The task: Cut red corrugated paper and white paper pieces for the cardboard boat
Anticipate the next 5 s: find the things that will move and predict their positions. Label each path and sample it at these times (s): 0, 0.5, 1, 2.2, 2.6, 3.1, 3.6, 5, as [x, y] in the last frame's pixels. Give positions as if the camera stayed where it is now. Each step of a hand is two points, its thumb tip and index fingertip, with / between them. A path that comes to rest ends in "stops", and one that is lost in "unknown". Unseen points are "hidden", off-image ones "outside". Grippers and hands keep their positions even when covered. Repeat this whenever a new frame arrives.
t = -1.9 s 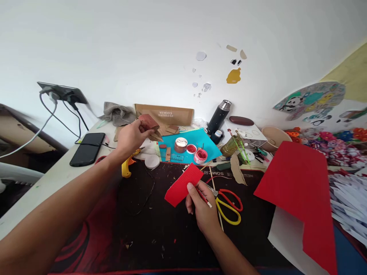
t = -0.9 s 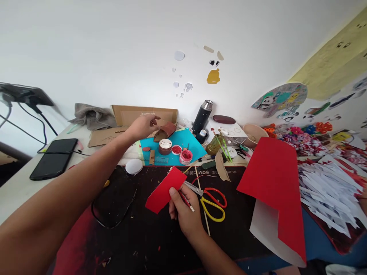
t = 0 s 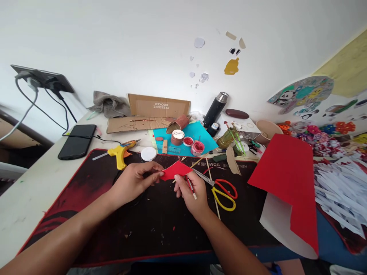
small red paper piece with white back: [175, 170] [163, 179] [163, 188] [161, 169] [159, 166] [158, 164] [164, 150] [155, 136]
red pencil: [190, 186] [184, 190] [191, 177] [201, 158] stops
scissors with red and yellow handles: [214, 186] [214, 186] [214, 186] [214, 186] [214, 185] [221, 184] [179, 169] [177, 177]
left hand: [164, 173]/[164, 174] [165, 176]/[162, 167] [168, 179]/[168, 166] [165, 163]/[158, 169] [163, 165]/[157, 167] [162, 162]/[155, 164] [168, 146]/[161, 149] [157, 127]/[155, 129]
right hand: [176, 174]/[175, 183] [173, 189]/[167, 187] [180, 173]/[178, 173] [219, 173]/[216, 166] [224, 194]/[216, 182] [220, 193]/[219, 186] [179, 172]/[174, 167] [167, 179]/[163, 177]

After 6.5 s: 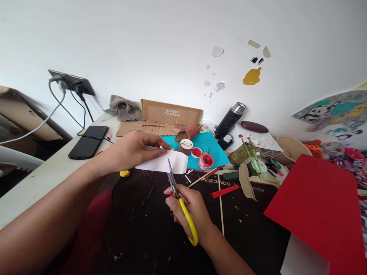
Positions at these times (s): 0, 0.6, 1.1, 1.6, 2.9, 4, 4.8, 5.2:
right hand: [164, 198]/[163, 197] [164, 197]/[164, 197] [163, 198]/[165, 197] [164, 197]/[165, 199] [165, 195]/[167, 201] stops

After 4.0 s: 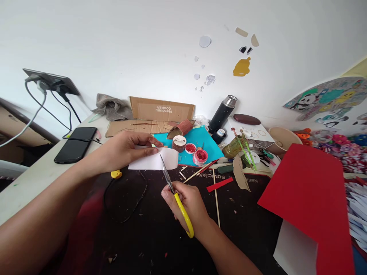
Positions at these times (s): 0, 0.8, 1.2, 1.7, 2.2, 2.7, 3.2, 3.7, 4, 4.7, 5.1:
right hand: [160, 192]/[164, 199] [162, 192]/[164, 199] [159, 193]/[164, 199] [155, 202]/[158, 192] [158, 203]/[157, 191] [158, 195]/[160, 192] [160, 192]/[162, 195] [160, 192]/[163, 197] stops

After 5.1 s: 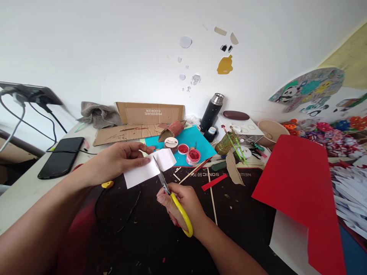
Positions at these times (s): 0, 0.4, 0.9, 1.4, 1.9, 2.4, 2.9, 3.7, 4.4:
left hand: [155, 160]/[153, 157] [155, 161]/[154, 157] [154, 159]/[153, 155] [153, 160]/[153, 156] [155, 159]/[155, 156] [156, 160]/[157, 155] [157, 161]/[159, 150] [159, 161]/[161, 152] [156, 160]/[159, 149]
right hand: [153, 195]/[160, 202] [154, 195]/[159, 202] [155, 195]/[156, 200] [153, 206]/[152, 196] [154, 197]/[156, 196] [154, 196]/[158, 198] [155, 195]/[158, 200] [156, 193]/[159, 199] [154, 199]/[155, 195]

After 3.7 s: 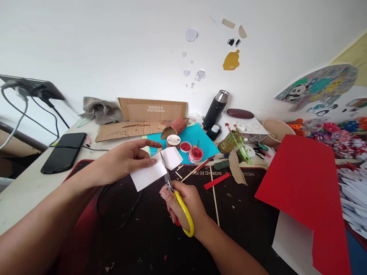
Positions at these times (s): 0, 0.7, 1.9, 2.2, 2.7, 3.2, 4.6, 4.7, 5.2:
small red paper piece with white back: [156, 169] [154, 169] [153, 169] [154, 171] [156, 173] [156, 175] [139, 154] [132, 152] [151, 185]
scissors with red and yellow handles: [174, 192] [172, 193] [170, 194] [171, 194] [172, 193] [173, 192] [168, 196] [170, 194] [177, 191]
left hand: [162, 159]/[163, 149] [159, 158]/[161, 147] [157, 158]/[161, 146] [159, 159]/[162, 148] [162, 162]/[164, 150] [163, 165]/[165, 150] [144, 149]/[143, 147] [138, 146]/[136, 146] [157, 174]/[163, 168]
right hand: [158, 191]/[161, 197] [156, 197]/[157, 193] [162, 204]/[155, 190] [162, 199]/[156, 191] [158, 195]/[158, 193] [158, 193]/[161, 196] [150, 201]/[154, 198] [154, 196]/[157, 196] [163, 185]/[167, 191]

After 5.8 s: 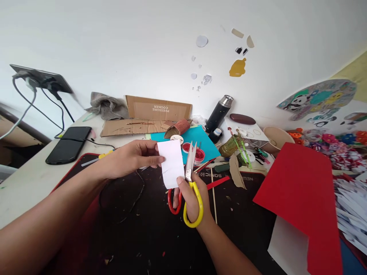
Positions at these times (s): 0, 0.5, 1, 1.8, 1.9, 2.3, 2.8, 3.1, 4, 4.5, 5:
small red paper piece with white back: [171, 163] [147, 144] [134, 145] [134, 149] [134, 150] [136, 150] [136, 151] stops
scissors with red and yellow handles: [188, 183] [170, 192] [160, 196] [154, 186] [154, 185] [154, 186] stops
left hand: [170, 161]/[164, 162] [148, 136]/[141, 138] [135, 133]/[134, 134] [136, 136]/[135, 138] [137, 137]/[135, 139] [138, 137]/[138, 140] [139, 138]/[138, 140] stops
right hand: [175, 175]/[176, 183] [165, 191]/[158, 190] [149, 198]/[147, 197] [137, 186]/[141, 191] [137, 187]/[142, 191] [136, 187]/[143, 191] [136, 187]/[143, 192] [137, 187]/[144, 192] [136, 188]/[146, 193] stops

